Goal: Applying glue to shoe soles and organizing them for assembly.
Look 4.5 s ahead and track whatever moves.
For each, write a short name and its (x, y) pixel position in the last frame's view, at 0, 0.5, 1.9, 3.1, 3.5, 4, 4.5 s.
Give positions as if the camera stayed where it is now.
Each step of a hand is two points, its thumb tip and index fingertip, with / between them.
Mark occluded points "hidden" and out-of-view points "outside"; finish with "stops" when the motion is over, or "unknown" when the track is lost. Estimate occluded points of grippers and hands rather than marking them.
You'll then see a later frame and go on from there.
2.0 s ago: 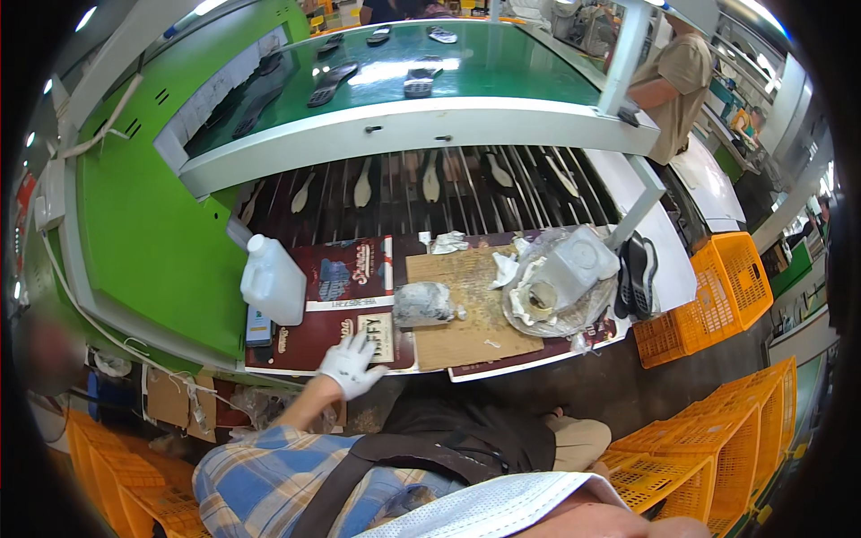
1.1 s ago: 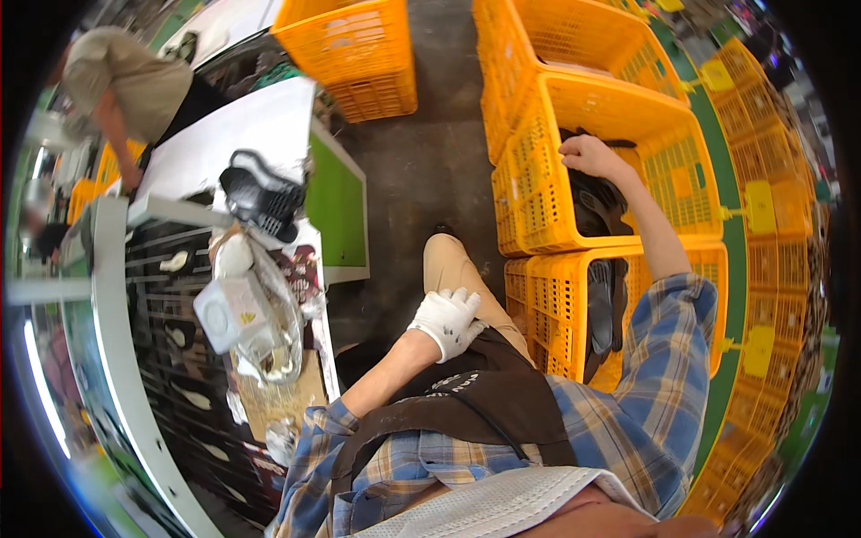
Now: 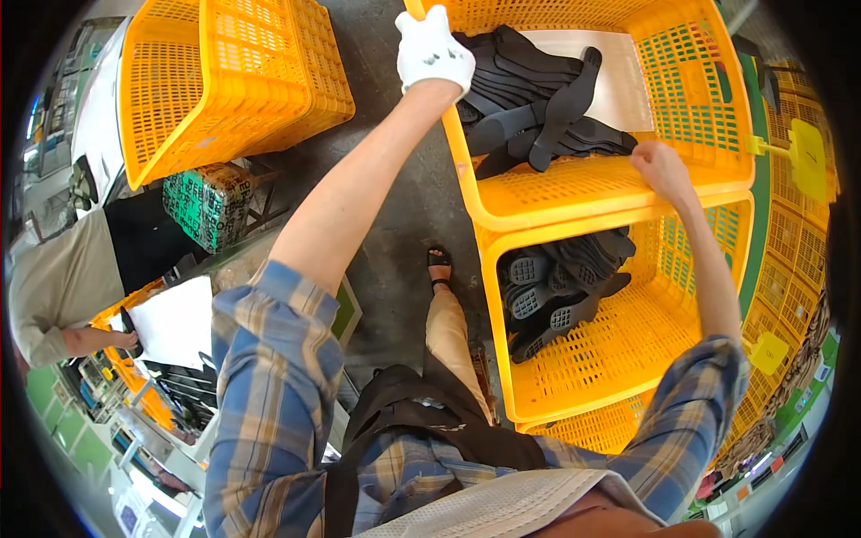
black shoe sole: (566, 108) (566, 101) (582, 52) (349, 503) (353, 497) (355, 504) (356, 504)
left hand: (453, 35)/(441, 12) (449, 49)/(448, 30) (443, 165)/(408, 119) (356, 485)/(359, 492) (354, 482)/(356, 489) (365, 483)/(362, 490) (370, 487)/(367, 490)
right hand: (633, 159)/(636, 158) (525, 149)/(548, 161) (641, 104)/(614, 111) (314, 481)/(310, 479) (309, 461)/(300, 461) (300, 456)/(293, 453) (297, 458)/(291, 456)

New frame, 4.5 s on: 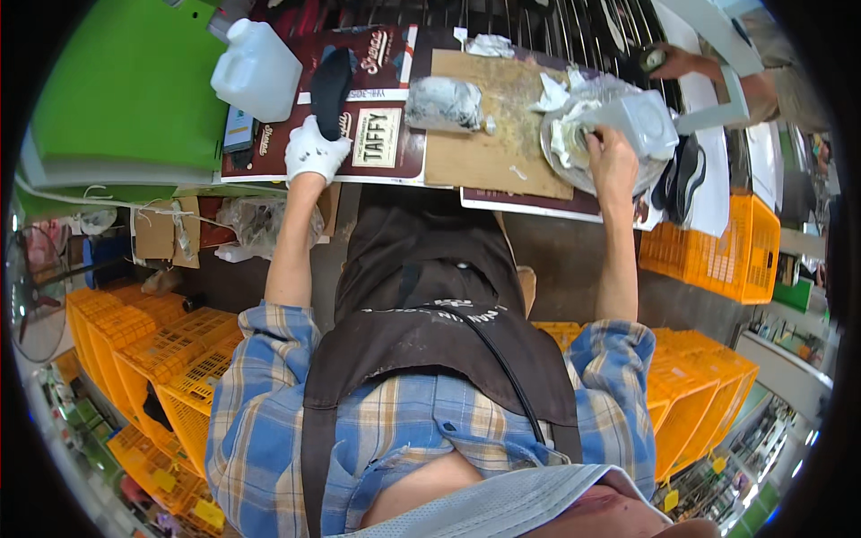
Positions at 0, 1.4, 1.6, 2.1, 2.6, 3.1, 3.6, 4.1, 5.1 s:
black shoe sole: (330, 97) (454, 138) (453, 141) (448, 142) (439, 147) (429, 150) (422, 150) (425, 144) (432, 141)
small glue brush: (588, 132) (471, 100) (457, 143) (519, 81) (513, 65) (473, 57) (434, 89) (421, 104) (441, 110)
left hand: (346, 141)/(317, 121) (453, 205)/(462, 186) (450, 203)/(461, 185) (439, 209)/(450, 189) (421, 211)/(431, 189) (409, 208)/(421, 186) (411, 191)/(426, 174) (424, 200)/(427, 158) (385, 156)/(426, 149)
right hand: (592, 137)/(598, 130) (485, 111)/(487, 94) (474, 145)/(474, 129) (524, 74)/(530, 69) (520, 55)/(525, 50) (476, 54)/(474, 50) (438, 72)/(433, 63) (435, 95)/(429, 83) (460, 124)/(452, 106)

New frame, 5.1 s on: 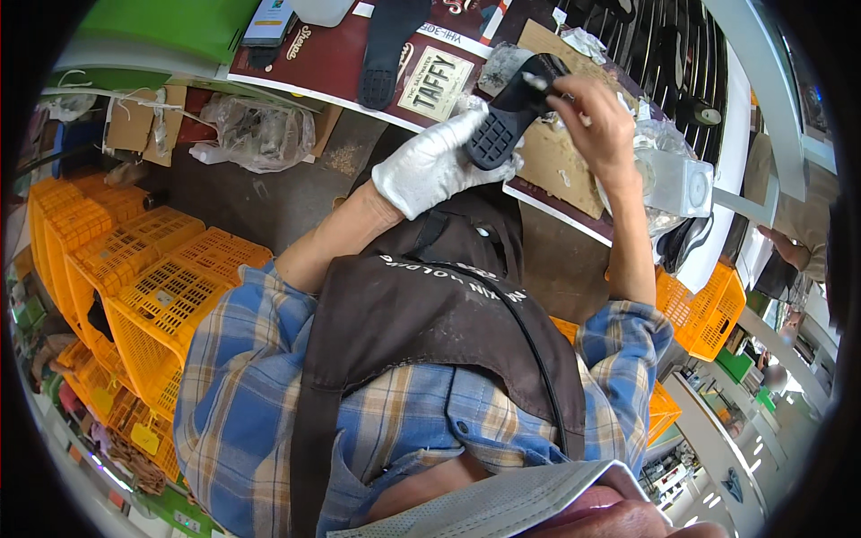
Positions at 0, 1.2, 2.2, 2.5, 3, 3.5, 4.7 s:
black shoe sole: (515, 110) (533, 119) (535, 118) (534, 119) (507, 116) (494, 110) hidden
small glue brush: (542, 85) (524, 133) (559, 105) (570, 97) (577, 71) (559, 41) (645, 162)
left hand: (459, 105)/(502, 114) (451, 97)/(532, 119) (492, 137)/(524, 140) (484, 140)/(516, 139) (432, 129)/(472, 117) (410, 121)/(457, 107) unknown
right hand: (553, 108)/(558, 89) (532, 149)/(542, 135) (580, 97)/(583, 90) (599, 96)/(601, 90) (594, 68)/(595, 61) (565, 37)/(562, 29) (658, 167)/(662, 156)

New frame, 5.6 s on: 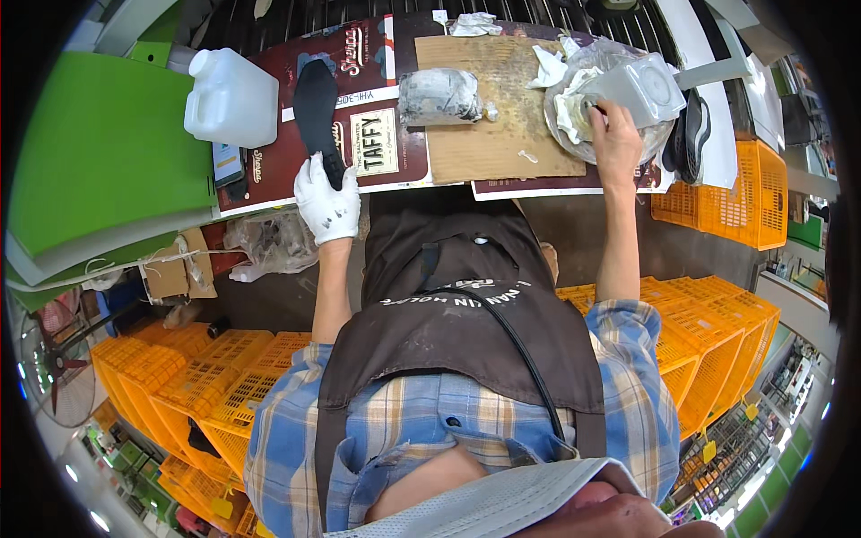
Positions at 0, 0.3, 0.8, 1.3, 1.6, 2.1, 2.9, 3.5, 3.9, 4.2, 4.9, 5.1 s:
black shoe sole: (318, 121) (317, 120) (387, 117) (443, 136) (440, 138) (440, 137) (420, 140) (407, 141) (409, 151) (407, 141) (424, 135) (431, 133)
small glue brush: (592, 110) (594, 110) (609, 115) (533, 77) (442, 90) (466, 86) (452, 61) (413, 57) (399, 133) (389, 94) (450, 173) (449, 153)
left hand: (352, 170)/(316, 153) (344, 159)/(309, 148) (402, 171)/(406, 154) (457, 194)/(461, 172) (456, 193)/(460, 171) (453, 192)/(456, 173) (418, 199)/(427, 174) (406, 189)/(410, 155) (416, 193)/(414, 148) (420, 190)/(415, 141) (365, 153)/(410, 132) (368, 150)/(420, 130)
right hand: (594, 111)/(599, 105) (595, 111)/(600, 102) (609, 119)/(615, 109) (551, 83)/(551, 66) (457, 95)/(450, 81) (481, 71)/(478, 59) (460, 34)/(454, 25) (415, 59)/(406, 52) (399, 102)/(387, 96) (412, 82)/(395, 68) (482, 177)/(462, 166) (484, 173)/(466, 157)

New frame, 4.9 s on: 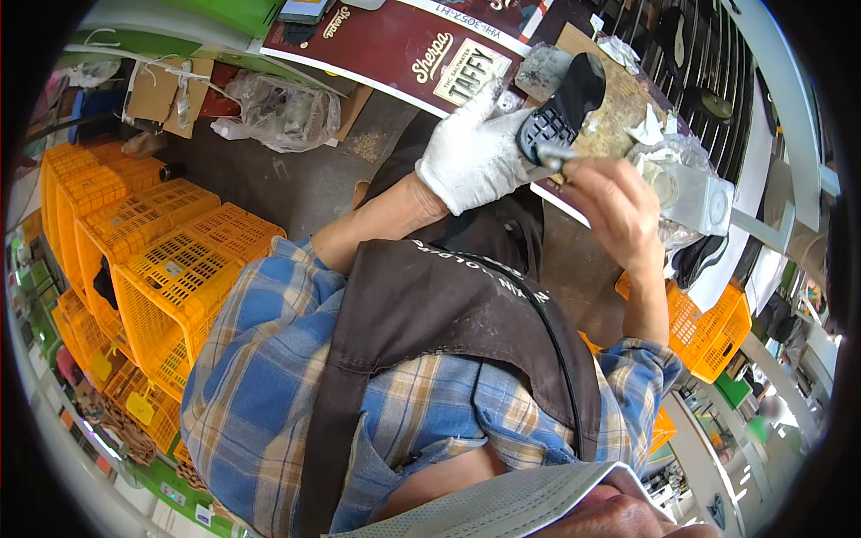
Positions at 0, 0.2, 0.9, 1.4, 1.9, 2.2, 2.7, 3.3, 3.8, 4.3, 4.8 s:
black shoe sole: (564, 112) (567, 114) (574, 125) (578, 122) (571, 124) (566, 122) (541, 119) (535, 110) (531, 112) hidden hidden
small glue brush: (556, 157) (573, 143) (532, 172) (542, 180) (605, 119) (613, 109) (632, 80) (598, 46) (624, 92) (648, 174) (661, 197)
left hand: (482, 81)/(553, 99) (487, 81)/(560, 104) (490, 87)/(580, 137) (501, 97)/(574, 140) (519, 135)/(554, 146) (513, 133)/(549, 149) (466, 120)/(508, 113) (452, 106)/(500, 108) (442, 111)/(490, 107) unknown
right hand: (576, 180)/(577, 162) (585, 179)/(592, 159) (552, 196)/(548, 183) (561, 196)/(569, 179) (626, 125)/(629, 117) (634, 114)/(636, 107) (638, 80)/(641, 74) (610, 48)/(608, 38) (628, 90)/(636, 83) (651, 179)/(665, 170) (668, 206)/(681, 200)

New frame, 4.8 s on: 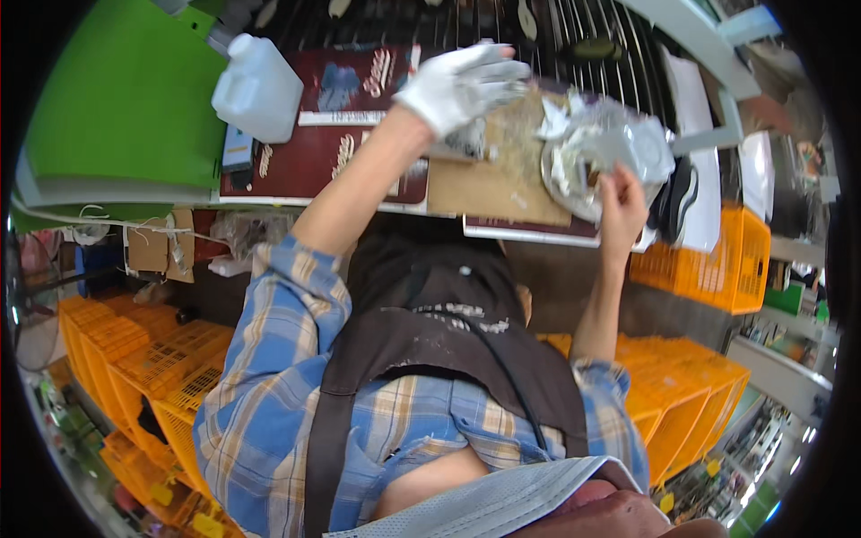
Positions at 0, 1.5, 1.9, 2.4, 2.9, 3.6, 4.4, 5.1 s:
left hand: (477, 42)/(507, 51) (282, 167)/(243, 160) (283, 166)/(238, 160) (285, 151)/(237, 137) (287, 139)/(238, 124) (326, 154)/(317, 154) (364, 130)/(359, 118) (363, 130)/(358, 120)
right hand: (602, 179)/(613, 165) (575, 170)/(574, 159) (559, 175)/(557, 164) (526, 175)/(526, 165) (523, 177)/(523, 168) (488, 171)/(482, 161) (387, 195)/(383, 191) (379, 190)/(374, 184)

